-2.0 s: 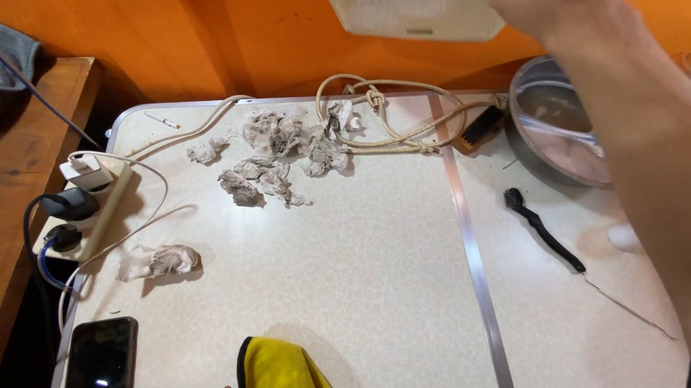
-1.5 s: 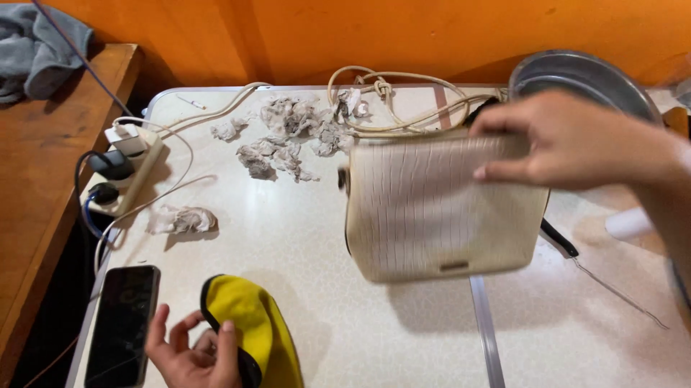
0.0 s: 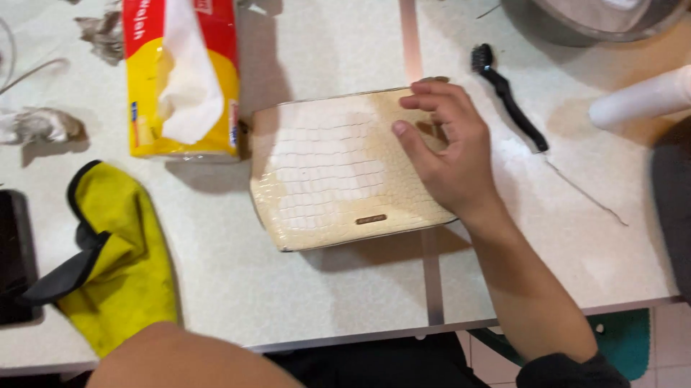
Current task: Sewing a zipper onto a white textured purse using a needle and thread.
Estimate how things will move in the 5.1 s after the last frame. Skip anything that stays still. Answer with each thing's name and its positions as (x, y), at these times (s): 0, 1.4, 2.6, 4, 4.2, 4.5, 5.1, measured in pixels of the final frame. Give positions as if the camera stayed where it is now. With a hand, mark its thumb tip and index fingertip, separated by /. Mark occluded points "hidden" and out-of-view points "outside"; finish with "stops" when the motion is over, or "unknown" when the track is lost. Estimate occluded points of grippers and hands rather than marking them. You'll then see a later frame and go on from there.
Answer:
cream crocodile-textured purse: (351, 167) (355, 176) (341, 187) hidden (295, 214) (318, 213) (315, 237)
red and yellow tissue pack: (184, 70) (94, 37) (61, 41) stops
thin double-ended metal pick: (584, 191) (584, 191) (584, 191) (546, 215) (543, 190) (505, 184) (374, 163)
left hand: (669, 205)/outside (105, 120)/outside (243, 179)/(272, 143) unknown
right hand: (395, 123)/(400, 102) (417, 120)/(425, 102) (507, 96)/(510, 86) (537, 189)/(540, 181) (546, 173)/(541, 165) (506, 136)/(514, 135) (338, 189)/(333, 195)

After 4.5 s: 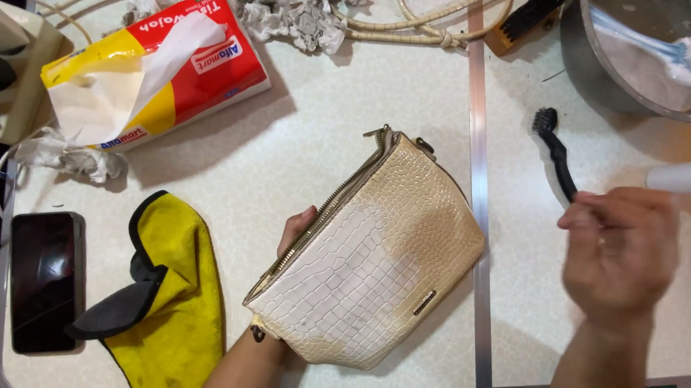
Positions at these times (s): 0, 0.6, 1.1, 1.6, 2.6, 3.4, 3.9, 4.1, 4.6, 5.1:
cream crocodile-textured purse: (367, 253) (374, 284) (371, 291) (369, 292) (375, 302) stops
thin double-ended metal pick: (570, 247) (465, 230) (443, 246) (435, 243) stops
left hand: (252, 331)/(287, 290) (349, 222)/(395, 202) (361, 233)/(406, 222) (362, 234)/(406, 223) (372, 247)/(411, 236) stops
right hand: (578, 202)/(589, 203) (415, 246)/(410, 251) (401, 277)/(400, 273) (398, 273)/(395, 271) (399, 278)/(396, 278) stops

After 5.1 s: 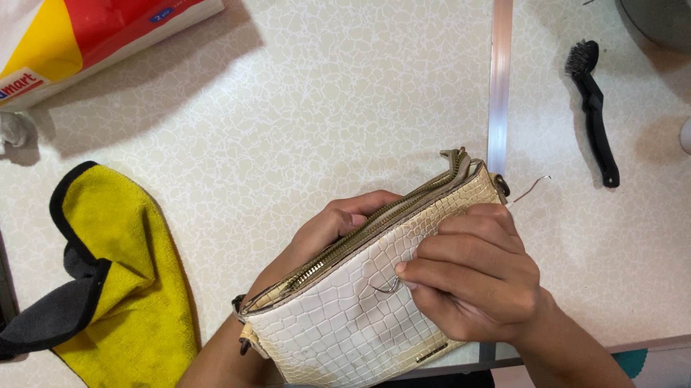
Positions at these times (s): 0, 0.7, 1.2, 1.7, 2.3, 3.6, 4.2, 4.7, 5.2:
thin double-ended metal pick: (463, 236) (462, 236) (461, 237) (462, 237) (462, 237) (461, 237) (460, 239) (466, 243) (475, 244)
right hand: (407, 269)/(401, 272) (405, 271)/(400, 270) (407, 275)/(399, 271) (410, 274)/(402, 273) (407, 270)/(400, 269) (408, 267)/(400, 271) (409, 273)/(403, 273) (412, 272)/(399, 270) (422, 263)/(414, 267)

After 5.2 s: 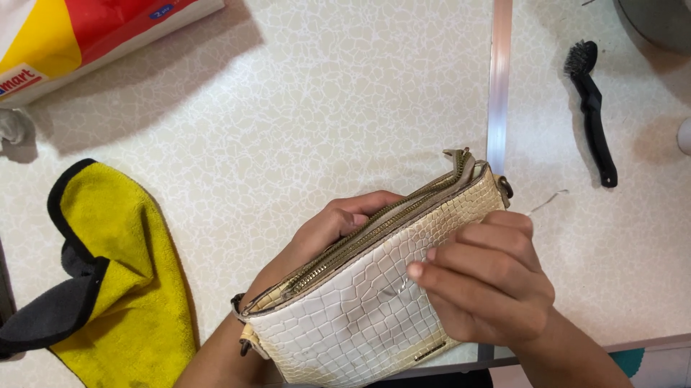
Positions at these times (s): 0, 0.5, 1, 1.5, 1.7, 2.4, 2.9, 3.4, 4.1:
cream crocodile-textured purse: (374, 288) (375, 293) (376, 293) (375, 292) (375, 292) (374, 291) (373, 291) (370, 322) (374, 320)
thin double-ended metal pick: (475, 245) (477, 250) (467, 260) (468, 258) (468, 259) (460, 254) (467, 250) (451, 251) (452, 248)
left hand: (367, 225)/(414, 209) (353, 291)/(417, 207) (348, 272)/(413, 205) (347, 271)/(417, 204) (344, 270)/(414, 204) (347, 273)/(414, 202) (347, 273)/(416, 202) (362, 276)/(426, 236) (365, 282)/(432, 240)
right hand: (422, 263)/(415, 267) (422, 293)/(405, 275) (420, 321)/(372, 294) (421, 333)/(369, 290) (413, 340)/(367, 292) (394, 301)/(396, 290) (417, 285)/(391, 294) (398, 282)/(386, 293) (414, 283)/(400, 307)

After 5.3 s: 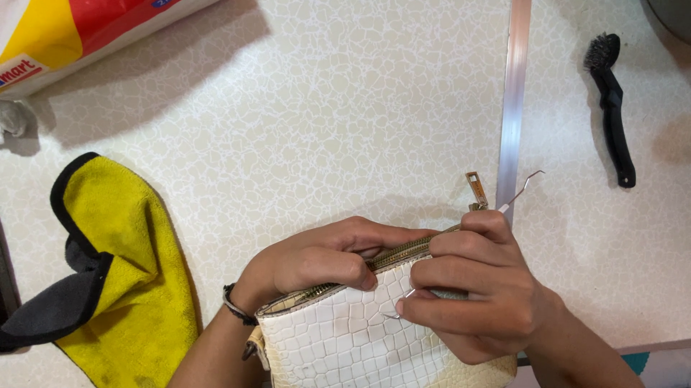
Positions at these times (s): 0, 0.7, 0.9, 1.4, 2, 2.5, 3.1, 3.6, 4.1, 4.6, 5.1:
thin double-ended metal pick: (464, 247) (463, 247) (463, 246) (462, 247) (462, 246) (463, 245) (461, 245) (461, 245) (461, 246) (462, 253) (468, 281)
right hand: (424, 288)/(404, 308) (423, 286)/(405, 307) (425, 287)/(407, 308) (421, 287)/(405, 307) (422, 287)/(404, 308) (418, 283)/(404, 305) (420, 288)/(403, 304) (418, 282)/(403, 304) (418, 285)/(403, 304) (416, 293)/(405, 309) (413, 316)/(407, 347)

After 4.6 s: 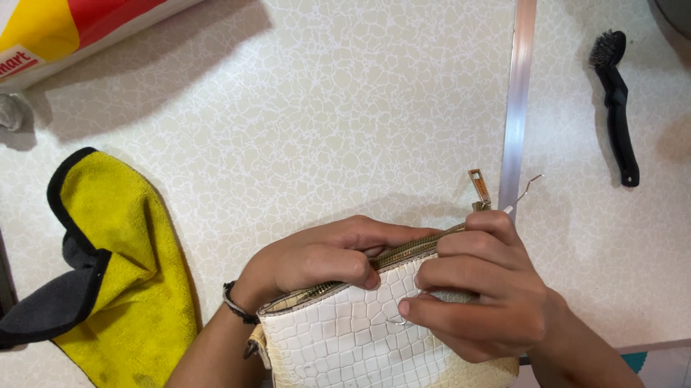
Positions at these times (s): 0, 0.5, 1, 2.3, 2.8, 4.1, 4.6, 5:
thin double-ended metal pick: (466, 251) (472, 280) (472, 261) stops
right hand: (419, 291)/(408, 307) (416, 314)/(410, 346) (407, 323)/(409, 305) (400, 309)/(417, 305) stops

